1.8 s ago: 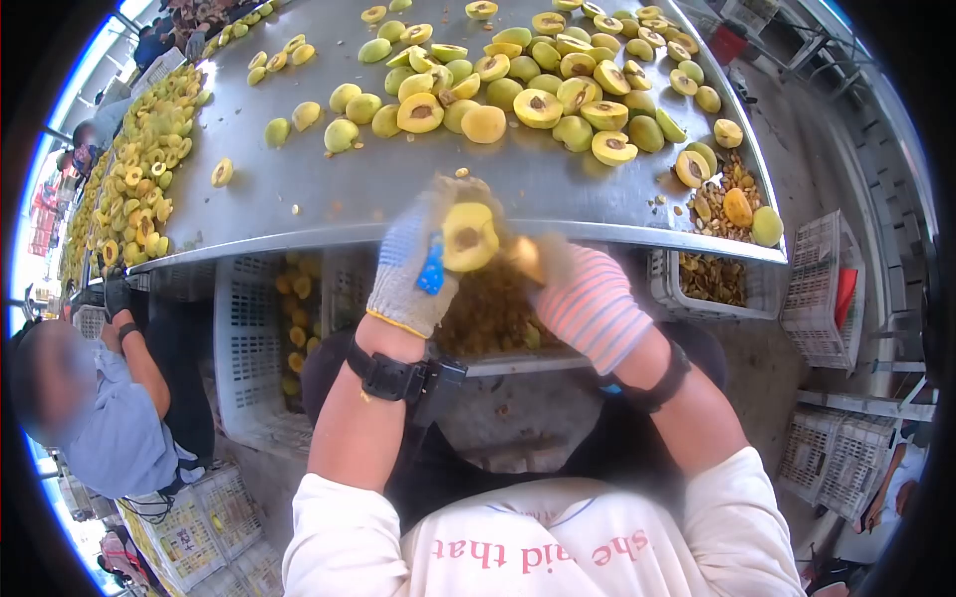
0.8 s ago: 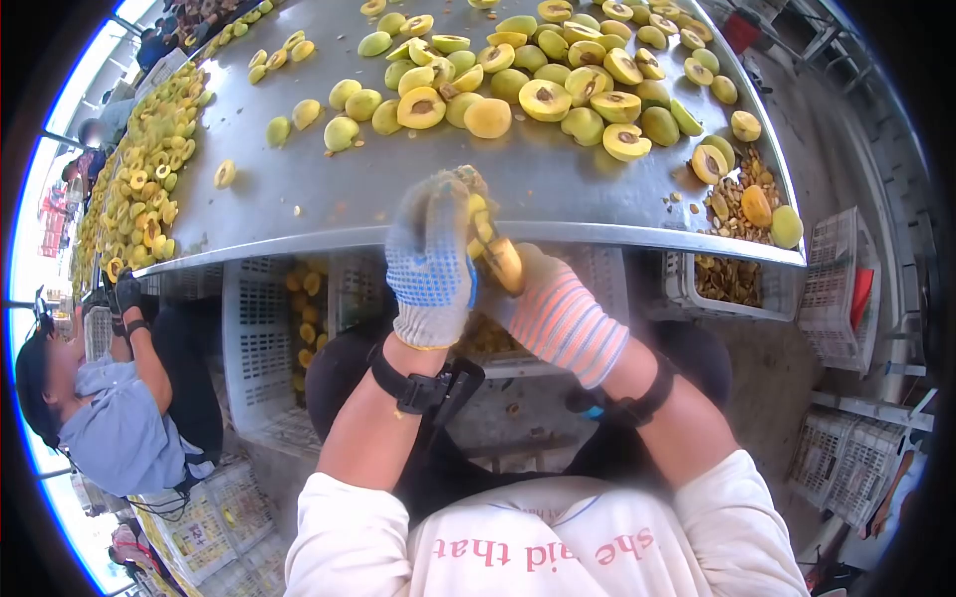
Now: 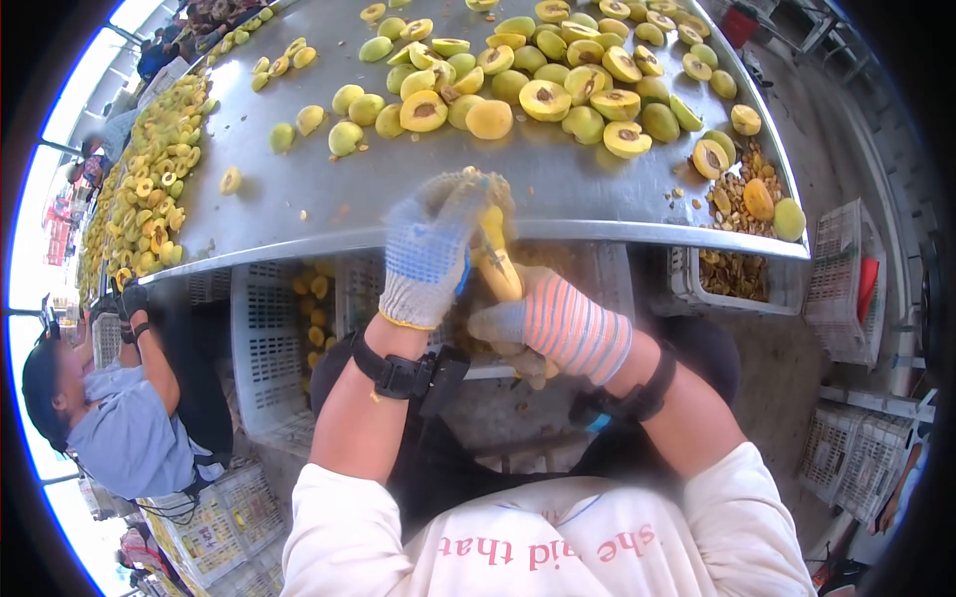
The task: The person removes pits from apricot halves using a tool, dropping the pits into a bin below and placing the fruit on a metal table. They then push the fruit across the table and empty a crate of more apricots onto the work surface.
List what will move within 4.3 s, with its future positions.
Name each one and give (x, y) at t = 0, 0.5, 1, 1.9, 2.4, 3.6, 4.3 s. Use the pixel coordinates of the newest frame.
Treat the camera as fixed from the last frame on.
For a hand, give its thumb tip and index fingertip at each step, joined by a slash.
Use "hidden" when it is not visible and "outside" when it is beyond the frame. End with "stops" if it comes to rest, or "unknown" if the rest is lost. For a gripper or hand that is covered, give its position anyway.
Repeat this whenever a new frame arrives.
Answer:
wooden-handled pitting tool: (499, 270) (494, 321) (524, 351) (524, 317) (707, 154) (699, 127) (528, 194)
yellow apricot half: (490, 224) (500, 262) (531, 289) (332, 309) hidden hidden hidden
orange-yellow apricot half: (710, 158) (710, 158) (710, 158) (710, 158) hidden hidden (510, 204)
left hand: (477, 183)/(494, 187) (508, 227)/(513, 226) (530, 247)/(539, 255) (294, 259)/(341, 263) (407, 186)/(416, 169) (404, 201)/(414, 190) (440, 188)/(475, 159)
right hand: (480, 325)/(488, 325) (474, 377)/(500, 371) (509, 403)/(531, 403) (521, 365)/(536, 337) (706, 190)/(711, 172) (710, 143)/(706, 139) (481, 230)/(492, 203)

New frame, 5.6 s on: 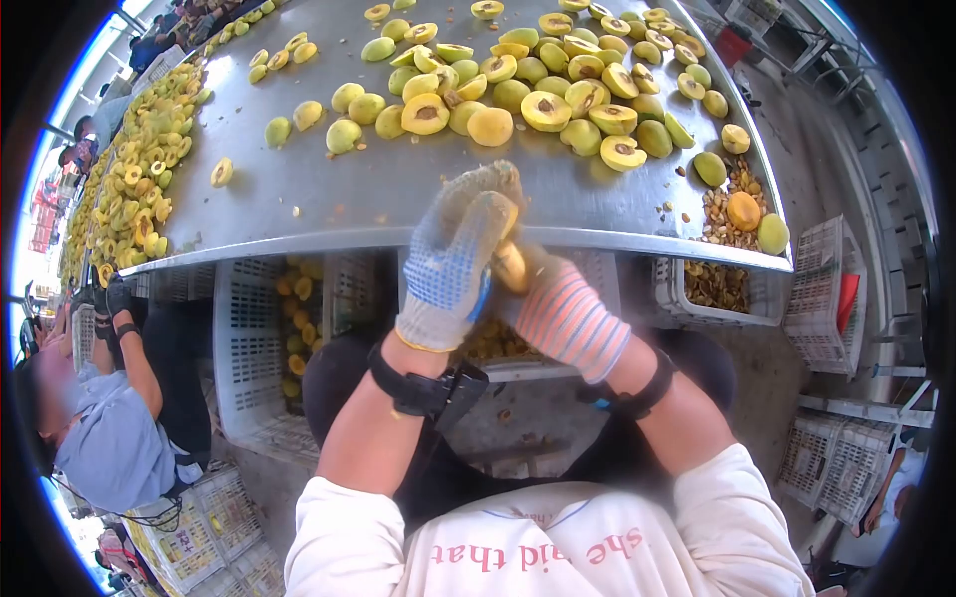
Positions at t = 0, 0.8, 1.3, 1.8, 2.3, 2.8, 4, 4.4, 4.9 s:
wooden-handled pitting tool: (509, 264) (519, 313) (536, 303) (504, 131) (477, 59) (439, 87) (466, 246) (461, 259) (448, 295)
orange-yellow apricot half: (505, 224) (441, 259) hidden hidden hidden hidden hidden hidden hidden
yellow apricot half: (424, 115) (424, 115) (424, 115) (424, 115) (424, 115) (424, 115) (449, 223) (444, 228) (454, 248)
left hand: (478, 189)/(503, 182) (401, 181)/(472, 210) (444, 275)/(449, 242) (438, 244)/(441, 214) (403, 232)/(411, 209) (412, 220)/(417, 197) (366, 187)/(414, 181) (389, 186)/(422, 186) (409, 192)/(434, 209)
right hand: (474, 296)/(487, 265) (531, 359)/(531, 342) (555, 326)/(563, 306) (516, 144)/(516, 130) (475, 96)/(476, 76) (444, 116)/(445, 95) (485, 267)/(493, 248) (472, 282)/(482, 265) (431, 353)/(434, 326)

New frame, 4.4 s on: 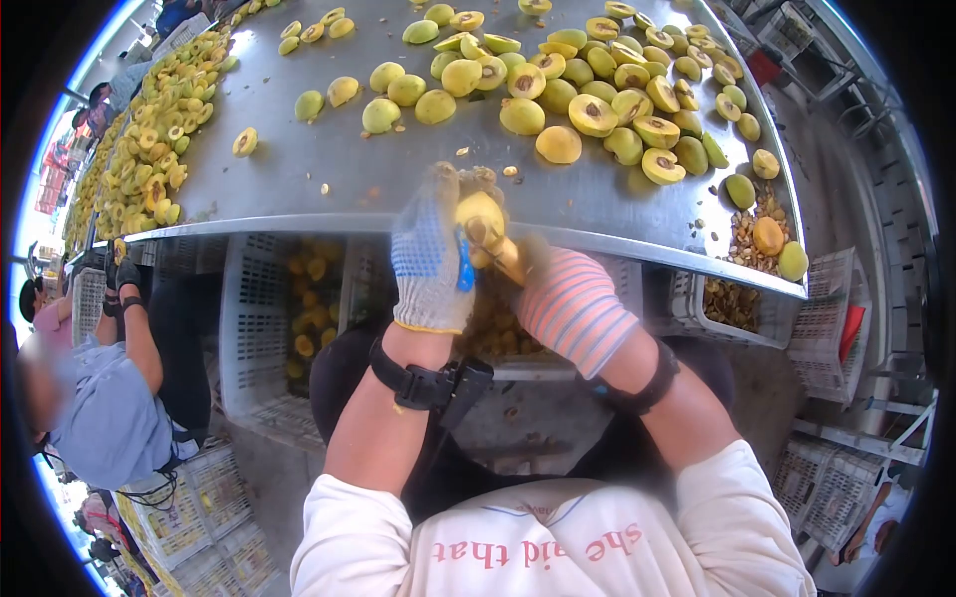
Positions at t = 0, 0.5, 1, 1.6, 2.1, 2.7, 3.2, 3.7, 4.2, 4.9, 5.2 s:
wooden-handled pitting tool: (505, 257) (497, 293) (512, 298) (568, 302) (580, 147) (530, 144) (545, 215) (436, 570) (390, 566) (282, 545) (294, 582)
yellow apricot half: (480, 221) (489, 243) (507, 244) (491, 230) (281, 303) hidden hidden hidden hidden hidden hidden
orange apricot half: (559, 145) (559, 145) (559, 145) (559, 145) (555, 147) (503, 176) (492, 181) (354, 484) (269, 541) (225, 573) outside
left hand: (447, 174)/(477, 178) (471, 183)/(491, 203) (489, 172)/(507, 193) (436, 161)/(497, 186) (371, 216)/(348, 195) (415, 185)/(425, 178) (391, 224)/(395, 192) (269, 552)/(265, 519) (183, 570)/(219, 584) outside outside
right hand: (515, 281)/(525, 265) (476, 351)/(477, 323) (484, 349)/(486, 327) (552, 368)/(549, 342) (577, 176)/(594, 154) (535, 169)/(544, 151) (485, 186)/(478, 153) (377, 595)/(346, 509) (378, 577)/(372, 549) (301, 549)/(281, 547) (318, 580)/(292, 582)

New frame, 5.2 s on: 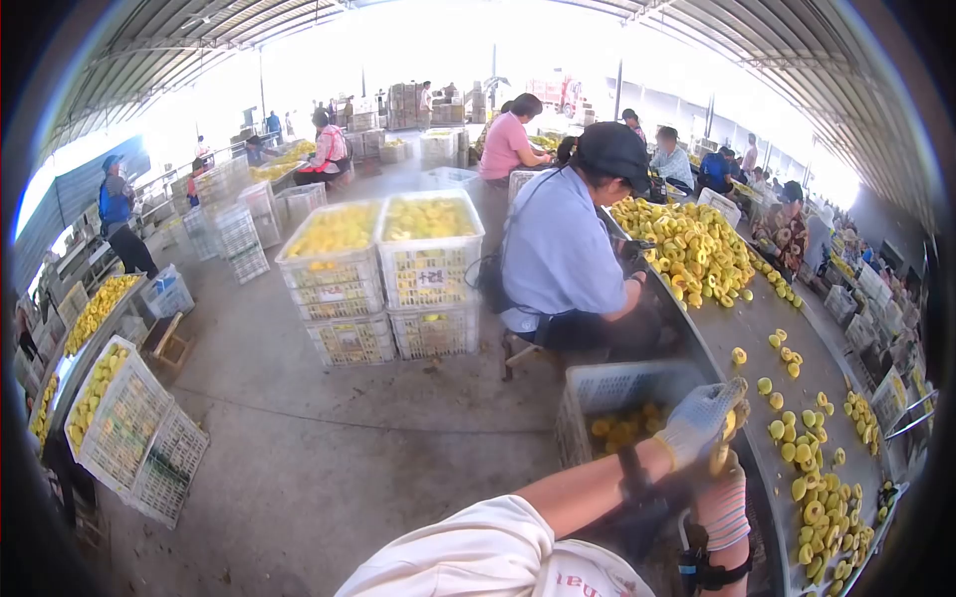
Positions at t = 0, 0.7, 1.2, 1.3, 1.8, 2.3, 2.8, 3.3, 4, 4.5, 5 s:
wooden-handled pitting tool: (719, 457) (739, 486) (736, 478) (737, 480) (786, 516) (765, 544) (790, 436) (779, 430) (786, 501) (780, 507) (780, 509)
orange apricot half: (729, 422) (767, 450) (757, 449) (758, 453) (804, 491) hidden hidden hidden hidden hidden hidden
yellow-green apricot half: (786, 431) (786, 431) (786, 431) (786, 431) (786, 431) (786, 431) (786, 431) (769, 435) (778, 450) (787, 464) (798, 481)
left hand: (741, 378)/(741, 400) (770, 440)/(768, 447) (775, 433)/(767, 449) (774, 427)/(769, 448) (809, 463)/(807, 496) (756, 443)/(742, 449) (773, 460)/(768, 463) (778, 450)/(774, 454) (793, 480)/(795, 481) (784, 456)/(790, 456) (802, 458)/(804, 473)
right hand: (689, 471)/(697, 455) (713, 492)/(722, 475) (714, 489)/(717, 482) (714, 488)/(714, 478) (773, 523)/(769, 526) (757, 553)/(766, 552) (782, 448)/(793, 436) (772, 447)/(778, 432) (779, 500)/(783, 492) (761, 507)/(770, 501) (769, 509)/(780, 503)

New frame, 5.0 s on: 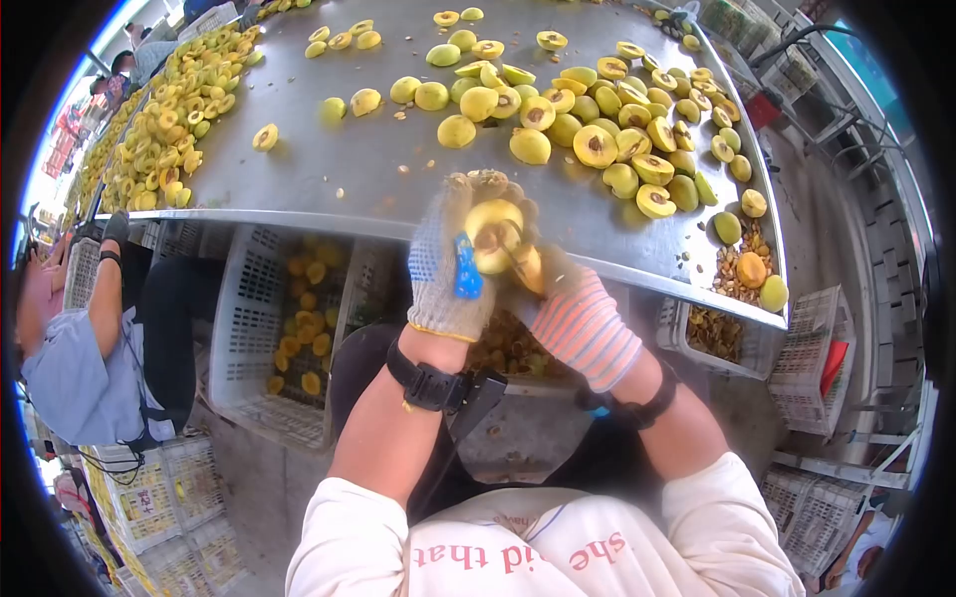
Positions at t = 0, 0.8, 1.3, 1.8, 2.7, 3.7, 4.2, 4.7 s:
wooden-handled pitting tool: (526, 266) (530, 271) (510, 258) (518, 264) (537, 279) (553, 367) (574, 345) (546, 282)
yellow-green apricot half: (493, 233) (479, 234) (471, 235) (489, 236) (526, 241) (556, 328) (517, 294) hidden
left hand: (450, 181)/(494, 183) (500, 222)/(492, 205) (444, 201)/(470, 201) (458, 210)/(473, 201) (523, 195)/(547, 211) (565, 290)/(571, 307) (484, 214)/(534, 249) (378, 199)/(380, 178)
right hand: (502, 298)/(515, 251) (494, 291)/(482, 267) (492, 278)/(512, 259) (485, 277)/(477, 261) (507, 319)/(505, 290) (549, 421)/(551, 404) (579, 386)/(580, 365) (541, 319)/(551, 279)

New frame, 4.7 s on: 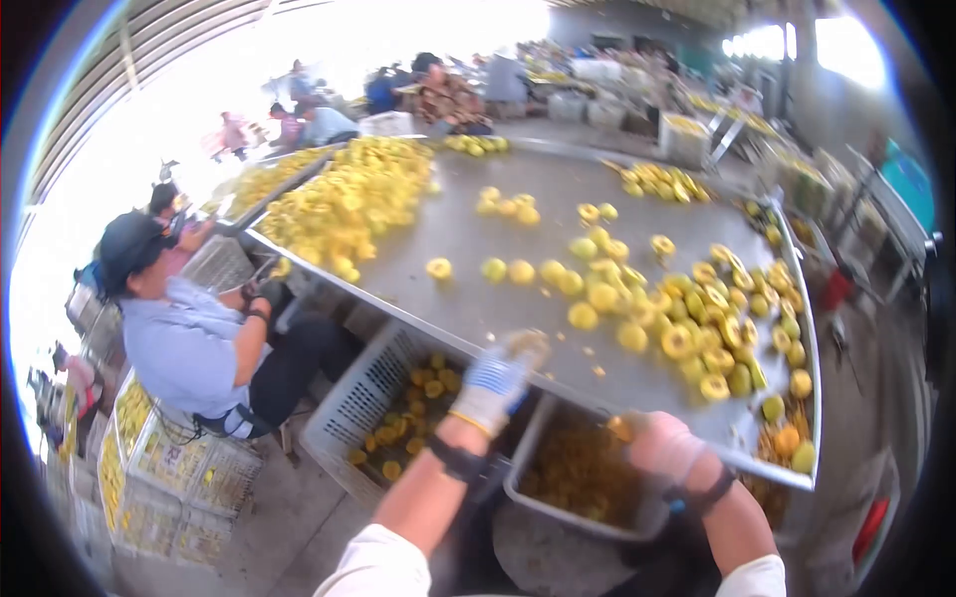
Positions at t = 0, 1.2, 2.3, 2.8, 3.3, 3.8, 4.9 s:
wooden-handled pitting tool: (620, 428) (624, 379) (596, 425) (616, 456) (623, 329) (648, 339) (594, 440)
yellow-green apricot half: (583, 315) (597, 388) (590, 402) (572, 404) hidden hidden hidden
yellow-green apricot half: (632, 337) (632, 337) (632, 337) (632, 337) hidden hidden (574, 414)
left hand: (536, 349)/(539, 338) (588, 363)/(604, 365) (598, 357)/(604, 372) (569, 346)/(593, 377) (522, 377)/(516, 368) (484, 386)/(491, 385) (590, 379)/(600, 384)
right hand: (611, 451)/(624, 428) (608, 399)/(617, 376) (574, 449)/(576, 442) (614, 484)/(614, 474) (619, 349)/(627, 321) (652, 356)/(658, 343) (575, 460)/(590, 439)

